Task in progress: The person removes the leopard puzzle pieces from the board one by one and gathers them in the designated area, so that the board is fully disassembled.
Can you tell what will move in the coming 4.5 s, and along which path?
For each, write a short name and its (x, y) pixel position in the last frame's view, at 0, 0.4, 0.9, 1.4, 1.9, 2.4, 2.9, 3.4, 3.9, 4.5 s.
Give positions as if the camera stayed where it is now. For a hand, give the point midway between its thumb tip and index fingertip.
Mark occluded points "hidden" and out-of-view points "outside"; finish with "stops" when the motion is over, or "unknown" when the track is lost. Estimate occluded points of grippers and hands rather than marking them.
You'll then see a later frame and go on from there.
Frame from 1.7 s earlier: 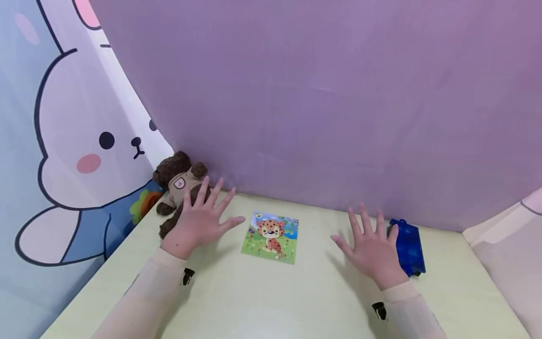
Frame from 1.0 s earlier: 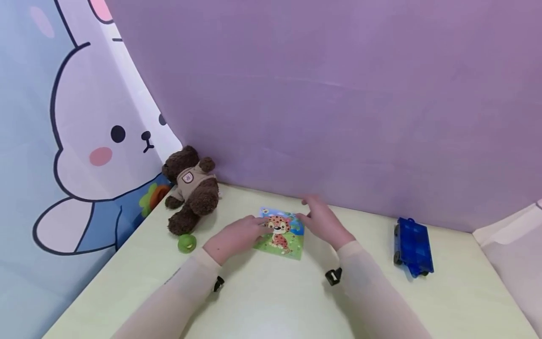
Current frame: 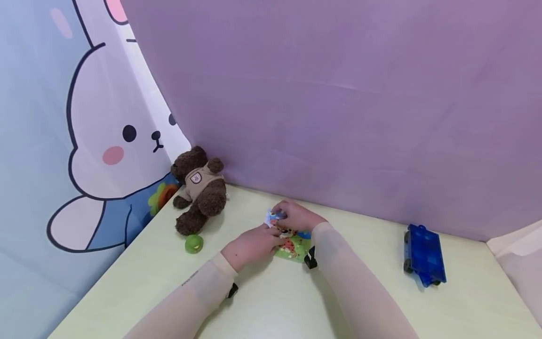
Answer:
puzzle piece with sky and leopard ear: (274, 219) (273, 219) (274, 218) (274, 218) (274, 217) (274, 216) (275, 216) (277, 214) (300, 209) (333, 215)
right hand: (271, 219) (270, 219) (269, 219) (270, 219) (270, 219) (270, 216) (271, 213) (275, 211) (302, 202) (334, 210)

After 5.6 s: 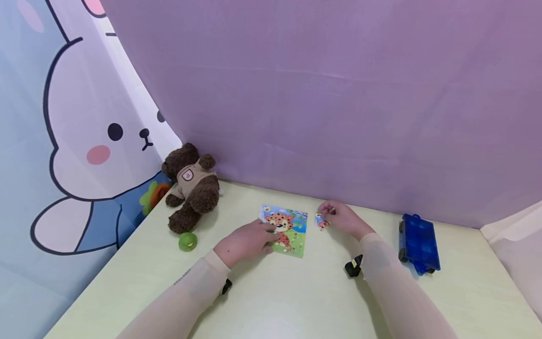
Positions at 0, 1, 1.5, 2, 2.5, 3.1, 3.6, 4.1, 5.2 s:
right hand: (319, 214) (307, 201) (283, 204) (278, 212) stops

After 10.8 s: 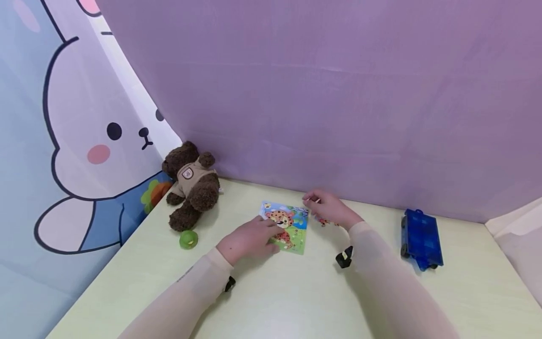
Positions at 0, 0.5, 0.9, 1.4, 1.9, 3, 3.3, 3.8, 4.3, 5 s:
blue and green puzzle piece: (300, 217) (300, 217) (300, 217) (299, 216) (298, 215) (298, 214) (297, 212) (297, 213) (307, 210) (349, 213)
right hand: (302, 202) (289, 211) (291, 215) (293, 217) (292, 217) (290, 215) (291, 213) (292, 211) (306, 203) (347, 208)

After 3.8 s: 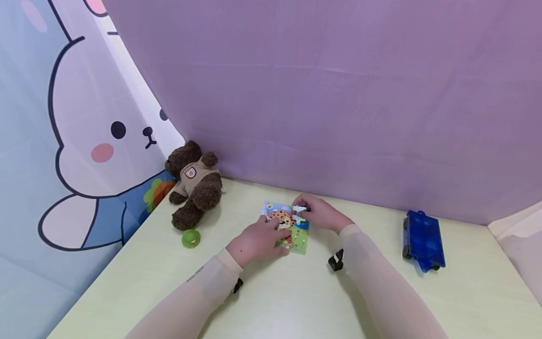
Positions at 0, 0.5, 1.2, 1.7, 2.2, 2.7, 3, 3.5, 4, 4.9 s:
blue and green puzzle piece: (299, 213) (309, 210) (352, 214) (364, 226) stops
left hand: (288, 242) (289, 243) (288, 243) (288, 243) (288, 243) (288, 243) (288, 243) (288, 238) (278, 240) (274, 252)
right hand: (294, 211) (308, 203) (349, 208) (359, 220) (359, 222) (358, 223) (361, 221) (343, 208) (303, 205) (270, 210)

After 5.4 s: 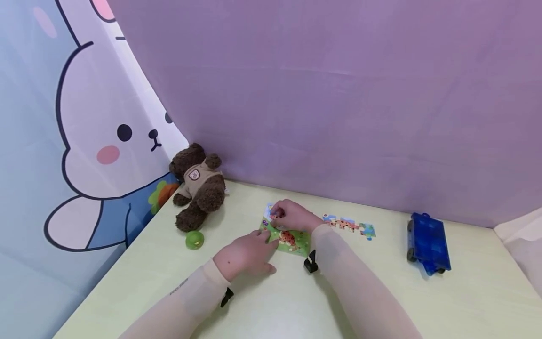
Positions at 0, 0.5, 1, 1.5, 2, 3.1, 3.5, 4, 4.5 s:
puzzle piece with green grass: (268, 223) (269, 222) (269, 222) (269, 222) (269, 222) (270, 221) (270, 220) (273, 214) (293, 206)
right hand: (269, 219) (269, 223) (269, 223) (269, 222) (268, 221) (268, 219) (269, 216) (273, 210) (292, 202)

